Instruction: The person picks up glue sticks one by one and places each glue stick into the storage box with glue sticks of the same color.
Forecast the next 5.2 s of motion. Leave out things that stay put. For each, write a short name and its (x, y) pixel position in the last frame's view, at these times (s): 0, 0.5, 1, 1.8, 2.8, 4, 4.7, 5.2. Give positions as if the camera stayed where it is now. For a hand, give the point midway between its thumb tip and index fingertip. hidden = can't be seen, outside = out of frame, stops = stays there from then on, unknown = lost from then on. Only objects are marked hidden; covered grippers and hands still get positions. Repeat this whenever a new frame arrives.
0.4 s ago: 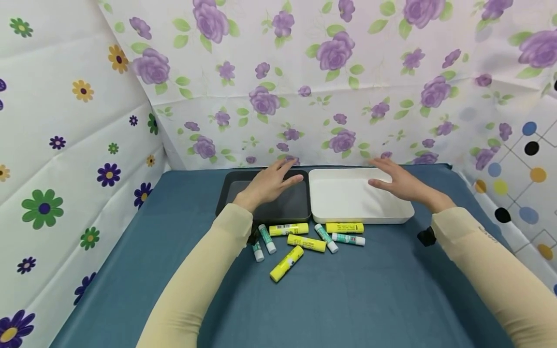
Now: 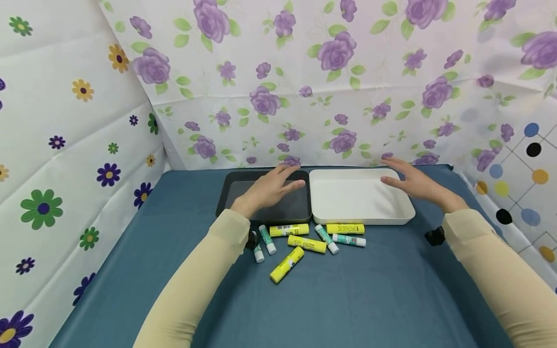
left hand: (298, 175) (303, 187) (304, 196) (300, 225) (297, 248) (295, 258) stops
right hand: (374, 170) (378, 175) (383, 175) (387, 175) unknown

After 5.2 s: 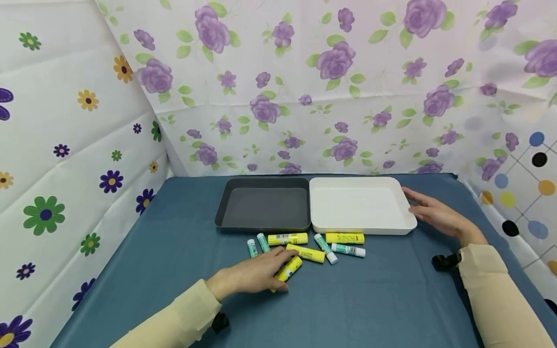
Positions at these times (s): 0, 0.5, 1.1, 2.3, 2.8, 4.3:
yellow glue stick: (286, 272) (287, 272) (287, 273) (285, 231) (279, 212) (269, 189)
left hand: (292, 267) (294, 267) (293, 267) (290, 224) (285, 206) (274, 185)

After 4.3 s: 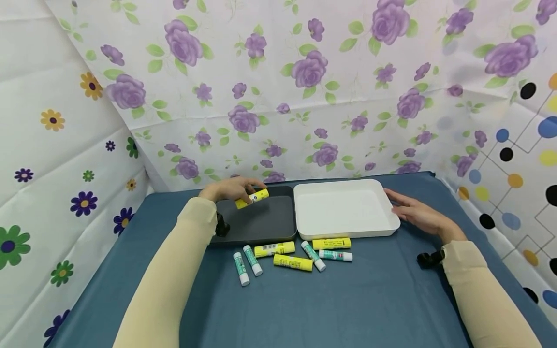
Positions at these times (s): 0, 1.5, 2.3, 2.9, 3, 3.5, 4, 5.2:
yellow glue stick: (252, 198) (248, 204) (249, 206) stops
left hand: (257, 194) (251, 201) (252, 202) (253, 202) (253, 202) (253, 202) (253, 201) (249, 212)

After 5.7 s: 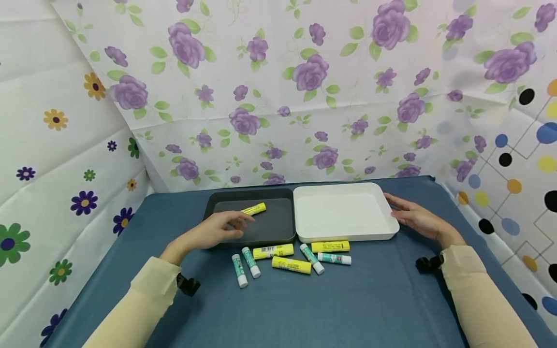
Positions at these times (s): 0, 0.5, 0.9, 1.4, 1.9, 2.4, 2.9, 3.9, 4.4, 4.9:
green and white glue stick: (239, 271) (239, 271) (239, 271) (239, 271) (238, 274) (238, 275) (241, 269) (273, 215) (291, 194) (305, 183)
left hand: (247, 225) (241, 240) (240, 250) (240, 259) (238, 267) (236, 272) (240, 265) (270, 214) (288, 193) (301, 183)

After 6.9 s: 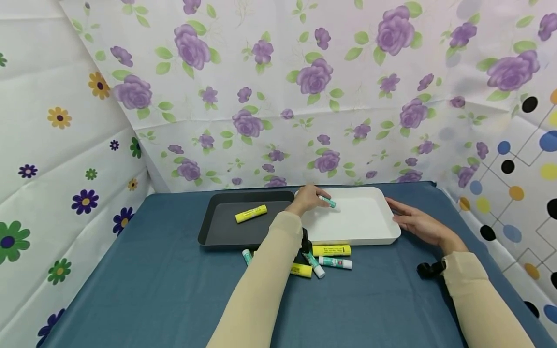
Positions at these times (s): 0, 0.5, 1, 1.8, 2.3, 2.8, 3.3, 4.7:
left hand: (325, 201) (323, 208) (322, 209) (322, 204) (311, 192) (307, 196) (289, 209) (277, 240)

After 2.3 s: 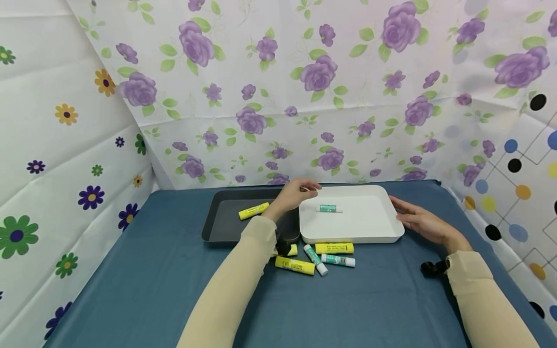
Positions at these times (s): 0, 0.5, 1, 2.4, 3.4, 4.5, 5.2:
left hand: (315, 190) (311, 194) (292, 207) (280, 237) (285, 261) (284, 270) (286, 269)

